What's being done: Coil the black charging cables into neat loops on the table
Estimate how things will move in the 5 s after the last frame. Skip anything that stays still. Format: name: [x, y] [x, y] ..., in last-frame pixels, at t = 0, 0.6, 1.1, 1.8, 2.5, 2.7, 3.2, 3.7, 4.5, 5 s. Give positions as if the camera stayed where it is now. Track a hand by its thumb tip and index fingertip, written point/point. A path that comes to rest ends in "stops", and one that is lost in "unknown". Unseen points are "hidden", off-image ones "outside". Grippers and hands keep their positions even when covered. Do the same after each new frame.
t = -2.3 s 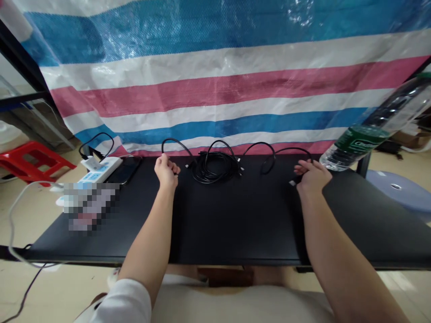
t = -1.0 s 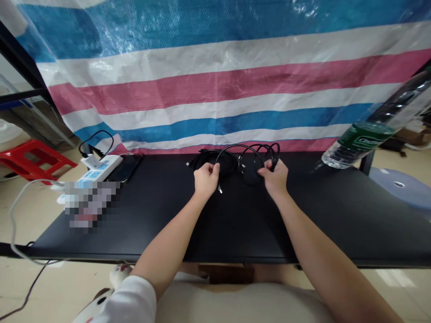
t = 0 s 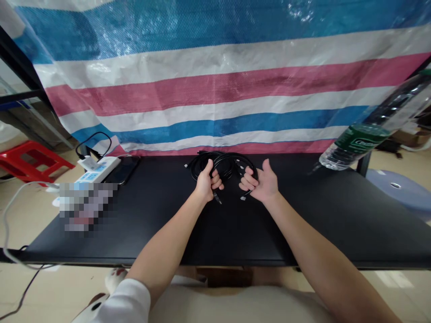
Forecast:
black charging cable: [234, 163] [233, 166] [230, 165] [207, 159] [215, 165] [219, 171] [220, 173] [251, 161] stops
bundle of black cables: [212, 166] [212, 166] [212, 166] [212, 166] [212, 166] [216, 177] [219, 179] [250, 165] stops
left hand: [210, 156]/[212, 174] [210, 161]/[216, 169] [216, 161]/[216, 163] [185, 162]/[177, 156] [192, 169]/[190, 164] [199, 167]/[194, 163] [210, 173]/[202, 168] [208, 175]/[203, 171] [198, 175]/[201, 176] [202, 173]/[203, 176]
right hand: [259, 156]/[251, 175] [245, 160]/[244, 172] [242, 160]/[243, 172] [222, 158]/[221, 156] [229, 169]/[229, 163] [233, 172]/[231, 165] [230, 176]/[232, 167] [259, 159]/[266, 158] [277, 166]/[275, 167] [262, 165]/[262, 167]

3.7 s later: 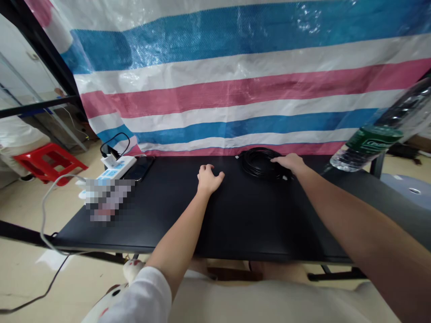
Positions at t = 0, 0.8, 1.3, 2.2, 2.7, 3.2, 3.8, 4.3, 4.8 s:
black charging cable: [261, 161] [263, 161] [261, 161] [263, 155] [259, 154] [255, 157] [220, 152] [235, 155] [232, 158]
left hand: [220, 173]/[215, 169] [211, 172]/[214, 174] [215, 172]/[216, 174] [219, 174]/[218, 170] [222, 170]/[219, 165] [220, 164]/[222, 167] [165, 157]/[170, 163] [179, 160]/[180, 160] [164, 167]/[163, 171]
right hand: [269, 159]/[277, 158] [289, 165]/[287, 167] [273, 165]/[273, 167] [280, 160]/[279, 160] [278, 156]/[272, 154] [293, 156]/[285, 153] [283, 168]/[282, 165] [312, 155]/[312, 165] [345, 161]/[334, 172]

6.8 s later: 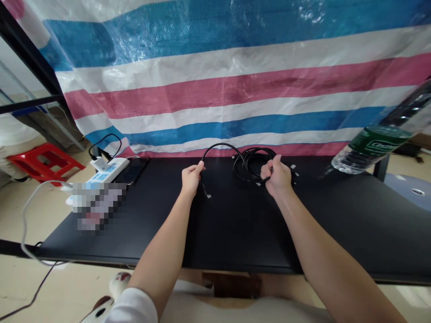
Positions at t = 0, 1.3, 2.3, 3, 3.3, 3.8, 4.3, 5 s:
black charging cable: [242, 159] [221, 166] [210, 168] [207, 169] [213, 170] [213, 181] [211, 181] [206, 176]
left hand: [207, 158]/[204, 171] [208, 167]/[201, 166] [215, 183]/[216, 180] [216, 180]/[218, 182] [226, 185]/[228, 177] [226, 199]/[222, 206] [225, 202]/[217, 204] [224, 190]/[227, 187]
right hand: [274, 152]/[269, 167] [228, 174]/[231, 179] [224, 176]/[224, 173] [275, 166]/[273, 163] [273, 166]/[274, 162] [271, 167]/[273, 163] [229, 161]/[229, 163] [211, 158]/[208, 156]

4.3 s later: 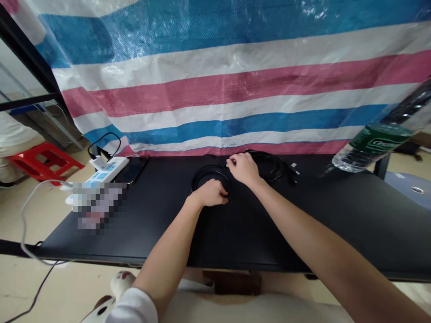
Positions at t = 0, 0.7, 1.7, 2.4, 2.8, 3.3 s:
black charging cable: [211, 180] [206, 175] [208, 165] stops
black charging cable: hidden hidden hidden [258, 157] [250, 156] [235, 153]
left hand: [225, 201]/[217, 203] [224, 189]/[227, 186] [215, 179]/[200, 166] [210, 169]/[197, 157] [225, 173]/[226, 164] [181, 150]/[187, 166]
right hand: [229, 160]/[228, 162] [211, 157]/[208, 155] [279, 167]/[280, 168] [276, 157]/[271, 159] [261, 156]/[255, 156] [283, 166]/[281, 165]

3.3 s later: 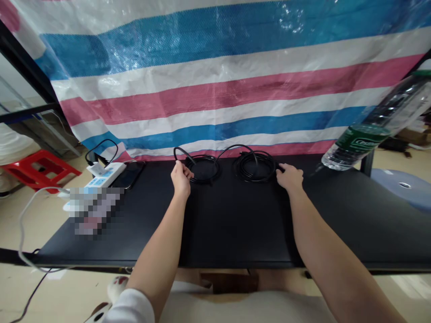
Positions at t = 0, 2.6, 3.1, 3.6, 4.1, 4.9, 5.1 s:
black charging cable: [229, 155] [238, 157] [246, 160] [237, 167] [222, 164] [202, 167] [202, 167]
left hand: [176, 154]/[183, 170] [185, 163]/[190, 171] [196, 166]/[197, 176] [220, 171]/[213, 166] [209, 166]/[206, 177] [204, 178]/[190, 166] [207, 183]/[200, 172]
right hand: [275, 167]/[274, 166] [265, 154]/[269, 165] [287, 148]/[271, 163] [247, 157]/[254, 172] [228, 166]/[235, 178] [213, 165]/[218, 163] [215, 161]/[218, 160]

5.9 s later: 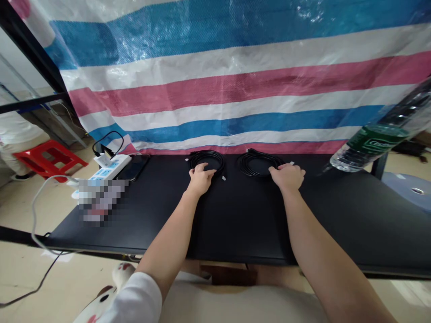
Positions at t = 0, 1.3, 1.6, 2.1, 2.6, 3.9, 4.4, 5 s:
black charging cable: [261, 162] [249, 161] [237, 155] [242, 155] [242, 157] [255, 147] [256, 154] [244, 156]
left hand: [210, 174]/[217, 172] [212, 163]/[215, 162] [189, 151]/[191, 161] [159, 157]/[165, 161] [150, 160]/[152, 166] [173, 150]/[172, 154] [194, 155]/[191, 167] [214, 163]/[212, 171]
right hand: [269, 168]/[274, 168] [289, 146]/[276, 153] [286, 161]/[287, 161] unknown

